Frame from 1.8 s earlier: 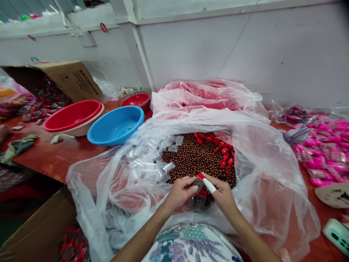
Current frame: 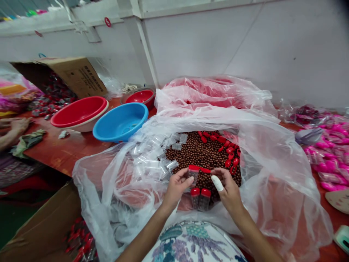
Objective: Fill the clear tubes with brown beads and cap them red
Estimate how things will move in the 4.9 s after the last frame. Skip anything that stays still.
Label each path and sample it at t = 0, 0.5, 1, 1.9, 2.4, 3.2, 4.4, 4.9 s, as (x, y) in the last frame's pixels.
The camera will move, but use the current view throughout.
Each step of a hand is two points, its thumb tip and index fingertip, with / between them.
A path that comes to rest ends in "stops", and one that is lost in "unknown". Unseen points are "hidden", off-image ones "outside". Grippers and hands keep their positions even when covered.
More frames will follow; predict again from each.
clear plastic tube: (193, 178) (197, 183) (197, 195) (201, 202) stops
red cap: (194, 169) (200, 175) (196, 186) (202, 193) stops
clear plastic tube: hidden hidden hidden (181, 158) (194, 160) (206, 161) (200, 171) (199, 173)
red cap: hidden hidden hidden hidden (223, 156) (223, 173) (207, 168) (205, 168)
left hand: (195, 180)/(196, 170) (198, 184)/(201, 177) unknown
right hand: (211, 180)/(208, 171) (198, 191)/(199, 169) (200, 198)/(194, 179) (202, 141)/(199, 136) (218, 159)/(223, 151) (227, 173)/(224, 169) (211, 171)/(208, 165) (205, 181)/(204, 165)

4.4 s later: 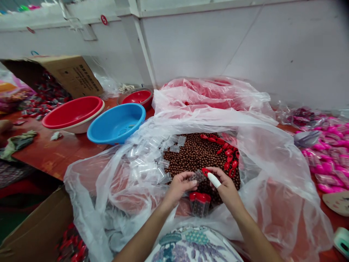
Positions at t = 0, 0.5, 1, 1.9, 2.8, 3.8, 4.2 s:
clear plastic tube: (198, 177) (198, 179) (199, 185) (196, 194) (191, 205) stops
red cap: (206, 172) (203, 173) (202, 176) (196, 183) (184, 208) stops
clear plastic tube: hidden hidden hidden hidden (184, 144) (201, 157) (200, 162)
red cap: hidden hidden hidden hidden hidden (218, 183) (222, 176)
left hand: (198, 182)/(196, 176) (199, 184)/(197, 177) (200, 183)/(198, 181) (193, 176)/(198, 172) (184, 148)/(185, 141) (203, 160)/(203, 155) (199, 164)/(200, 160)
right hand: (210, 176)/(206, 169) (203, 186)/(203, 169) (201, 192)/(199, 173) (198, 196)/(195, 177) (215, 142)/(208, 136) (230, 189)/(221, 180) (227, 185)/(223, 171)

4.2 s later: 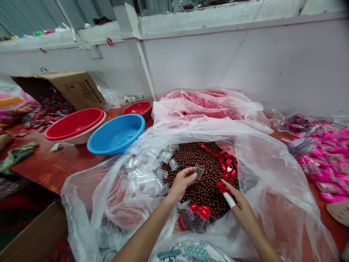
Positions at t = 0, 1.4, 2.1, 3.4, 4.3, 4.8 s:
clear plastic tube: (198, 172) (199, 192) (196, 204) (196, 203) (200, 216) (200, 213)
red cap: (221, 186) (202, 183) (199, 196) (196, 191) (201, 205) (201, 201)
left hand: (197, 175)/(199, 169) (199, 194)/(201, 184) (196, 188)/(202, 188) (191, 187)/(198, 181) (193, 199)/(196, 181) unknown
right hand: (227, 196)/(222, 181) (220, 201)/(206, 189) (205, 203)/(204, 192) (197, 208)/(195, 189) (207, 208)/(199, 197) (202, 211)/(198, 196)

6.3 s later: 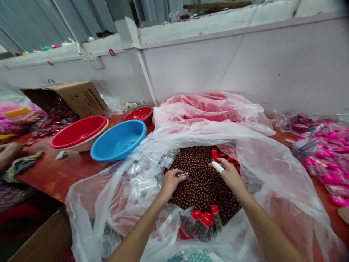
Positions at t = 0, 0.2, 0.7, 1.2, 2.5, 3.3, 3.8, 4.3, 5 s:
clear plastic tube: (183, 175) (191, 175) (198, 176) (195, 181) (201, 205) (204, 199) (198, 211) (198, 215) (197, 221)
red cap: (215, 155) (223, 177) (220, 195) (218, 191) (204, 196) (206, 192) (197, 199) (198, 202) (194, 207)
left hand: (184, 177)/(184, 172) (194, 179)/(193, 175) (200, 181)/(200, 176) (197, 189)/(197, 180) (207, 210)/(209, 199) (205, 206)/(204, 195) (193, 186)/(204, 196) (195, 192)/(202, 195) (171, 166)/(172, 163)
right hand: (214, 164)/(211, 160) (223, 179)/(222, 173) (220, 197)/(221, 192) (222, 196)/(218, 188) (214, 192)/(210, 188) (206, 211)/(206, 188) (207, 216)/(199, 200) (202, 218)/(196, 197) (219, 190)/(212, 182)

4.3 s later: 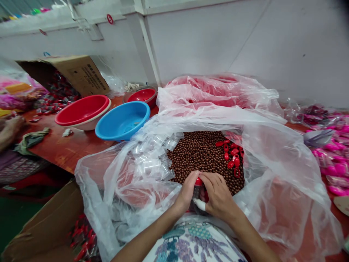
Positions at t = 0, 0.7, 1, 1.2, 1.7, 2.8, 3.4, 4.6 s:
clear plastic tube: hidden hidden (177, 144) (183, 158) (183, 165) (201, 155) (195, 163) (198, 176)
red cap: hidden hidden hidden hidden hidden hidden (224, 176) (203, 170)
clear plastic tube: hidden hidden hidden (187, 155) (195, 133) (181, 148) stops
left hand: (197, 173)/(203, 175) (174, 148)/(175, 146) (177, 151)/(177, 141) (186, 162)/(186, 150) (186, 167)/(185, 162) (205, 159)/(202, 152) (197, 167)/(196, 159) (202, 180)/(201, 171)
right hand: (202, 195)/(198, 176) (220, 172)/(214, 164) (207, 152)/(201, 147) (191, 152)/(187, 150) (208, 139)/(205, 131) (233, 189)/(217, 174) (227, 180)/(221, 172) (203, 183)/(203, 166)

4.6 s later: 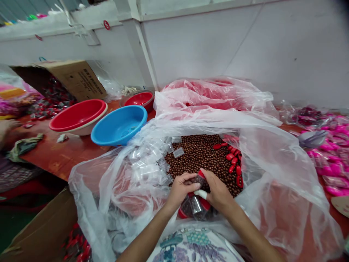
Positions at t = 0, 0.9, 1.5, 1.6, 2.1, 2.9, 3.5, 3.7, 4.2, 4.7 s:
clear plastic tube: (196, 180) (196, 190) (197, 194) (196, 196) (207, 210) (207, 210) (207, 210) (207, 210) hidden hidden
red cap: (201, 175) (198, 181) (197, 184) (197, 185) (207, 200) (207, 200) (207, 200) (207, 200) hidden hidden
clear plastic tube: hidden hidden hidden hidden (181, 157) (201, 156) (200, 163) (198, 172) (197, 178) (197, 182)
red cap: hidden hidden hidden hidden (216, 146) (223, 163) (218, 165) (212, 163) (202, 171) (200, 175)
left hand: (201, 185)/(200, 175) (191, 173)/(199, 169) (196, 177)/(202, 173) (194, 173)/(202, 170) (182, 161)/(184, 155) (203, 163)/(202, 150) (200, 168)/(200, 159) (198, 176)/(199, 166) (199, 184)/(199, 172) (200, 185)/(201, 174)
right hand: (202, 188)/(201, 170) (208, 185)/(205, 175) (198, 200)/(195, 181) (199, 208)/(196, 182) (224, 151)/(215, 142) (225, 167)/(222, 161) (219, 170)/(218, 162) (213, 168)/(210, 160) (206, 176)/(201, 166) (208, 185)/(199, 171)

